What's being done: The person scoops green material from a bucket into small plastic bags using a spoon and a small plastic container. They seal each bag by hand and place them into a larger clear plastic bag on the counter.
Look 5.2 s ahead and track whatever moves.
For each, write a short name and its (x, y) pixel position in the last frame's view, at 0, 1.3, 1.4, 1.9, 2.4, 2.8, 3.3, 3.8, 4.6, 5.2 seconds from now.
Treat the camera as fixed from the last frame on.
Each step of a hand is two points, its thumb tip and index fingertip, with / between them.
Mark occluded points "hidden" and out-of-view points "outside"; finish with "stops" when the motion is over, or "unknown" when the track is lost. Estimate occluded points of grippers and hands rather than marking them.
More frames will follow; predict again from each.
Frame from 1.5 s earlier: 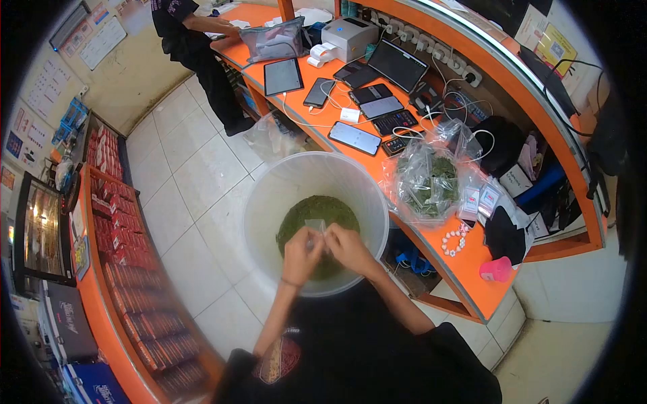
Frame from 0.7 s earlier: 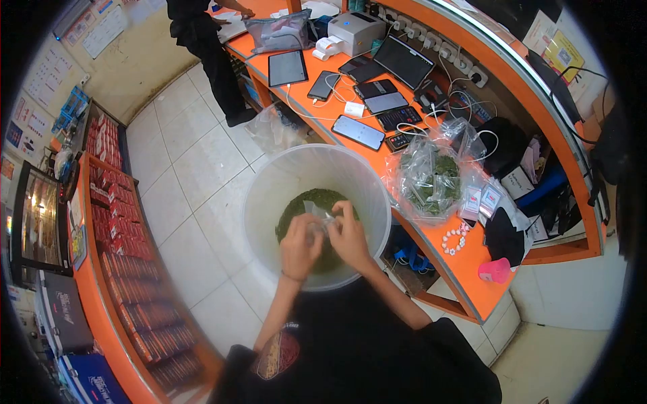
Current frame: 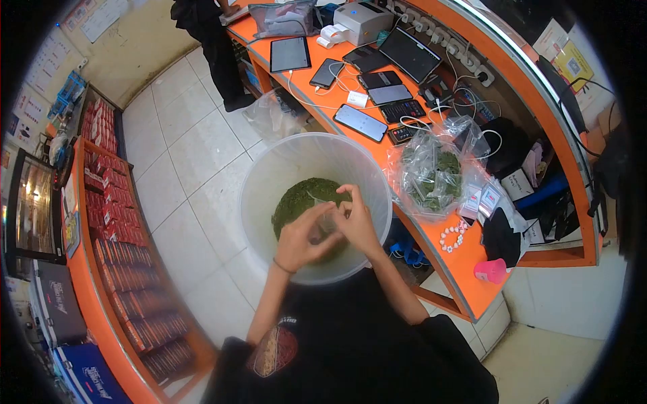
small clear plastic zip bag: (323, 220) (254, 211) (255, 211) (274, 206) (303, 202) (307, 208) (319, 202) (318, 211) (318, 217) (296, 208)
black long-handled spoon: hidden (291, 230) (302, 224) (358, 187) (333, 211) (348, 205) (348, 189) (335, 192) hidden hidden
left hand: (326, 225)/(329, 206) (270, 208)/(240, 191) (271, 208)/(241, 191) (288, 206)/(264, 187) (314, 206)/(296, 185) (321, 213)/(303, 194) (319, 213)/(316, 210) (315, 208)/(316, 201) (308, 202)/(308, 201) (279, 196)/(280, 197)
right hand: (332, 210)/(340, 189) (285, 224)/(289, 229) (300, 206)/(301, 215) (377, 170)/(363, 178) (341, 237)/(343, 226) (334, 209)/(337, 209) (329, 193)/(328, 190) (326, 213)/(328, 208) (331, 210)/(334, 211) (338, 220)/(342, 218)

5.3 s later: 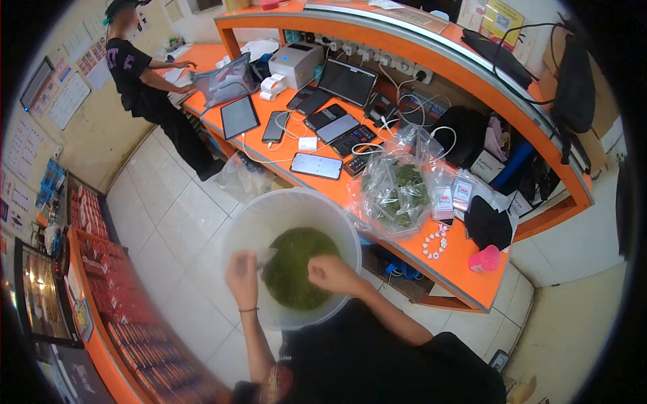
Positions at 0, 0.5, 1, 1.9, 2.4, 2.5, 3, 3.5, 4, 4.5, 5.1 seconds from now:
small clear plastic zip bag: (264, 259) (339, 212) (290, 272) (293, 275) (293, 274) (292, 272) (301, 253) (291, 256) (292, 264) (295, 264) (299, 268)
left hand: (251, 251)/(252, 252) (346, 213)/(340, 189) (284, 268)/(277, 249) (281, 263)/(273, 261) (280, 264)/(277, 260) (279, 261)/(276, 258) (303, 271)/(296, 256) (294, 266)/(291, 263) (300, 273)/(294, 275) stops
right hand: (311, 274)/(316, 271) (313, 268)/(317, 263) (295, 267)/(300, 260) (305, 266)/(299, 263) (303, 264)/(297, 266) (303, 259)/(299, 260) (303, 255)/(308, 258) (299, 264)/(304, 263) (300, 266)/(307, 265) (300, 270)/(305, 267) (300, 274)/(310, 274)

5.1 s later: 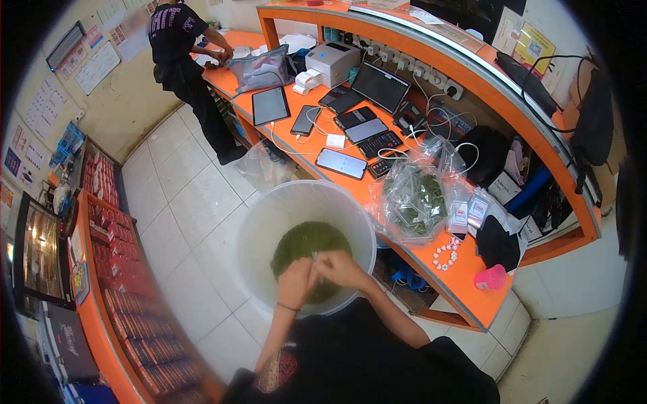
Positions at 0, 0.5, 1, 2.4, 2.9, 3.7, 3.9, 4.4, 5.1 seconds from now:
small clear plastic zip bag: (314, 258) (305, 246) (304, 256) (246, 259) (275, 253) (283, 255) (293, 255) (304, 266) (305, 258)
black long-handled spoon: hidden hidden hidden (305, 245) (319, 227) (324, 256) hidden hidden hidden
left hand: (317, 265)/(311, 264) (306, 257)/(305, 258) (298, 258)/(293, 249) (262, 256)/(233, 241) (288, 254)/(253, 230) (296, 255)/(266, 232) (304, 263)/(284, 236) (294, 257)/(294, 253) (303, 258)/(303, 256)
right hand: (316, 263)/(325, 265) (311, 260)/(314, 248) (314, 252)/(316, 234) (309, 224)/(306, 238) (335, 223)/(326, 224) (313, 262)/(318, 261) (302, 252)/(307, 244) (311, 252)/(312, 251) (310, 259)/(313, 255)

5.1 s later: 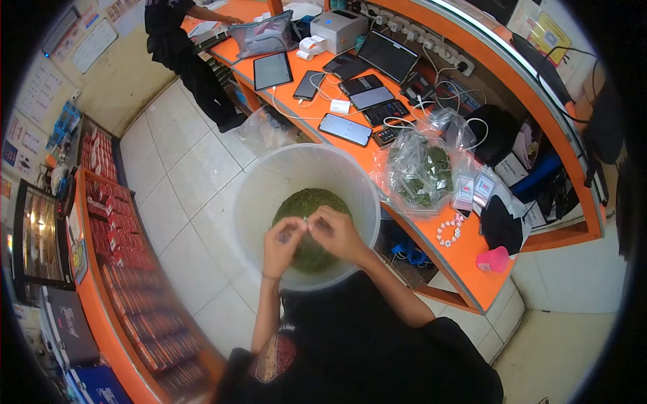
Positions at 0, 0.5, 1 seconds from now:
small clear plastic zip bag: (305, 224) (297, 188) (325, 202)
left hand: (304, 225)/(303, 222) (302, 174)/(301, 174) (324, 191)/(329, 166)
right hand: (311, 226)/(314, 222) (330, 227)/(335, 223) (338, 209)/(334, 208)

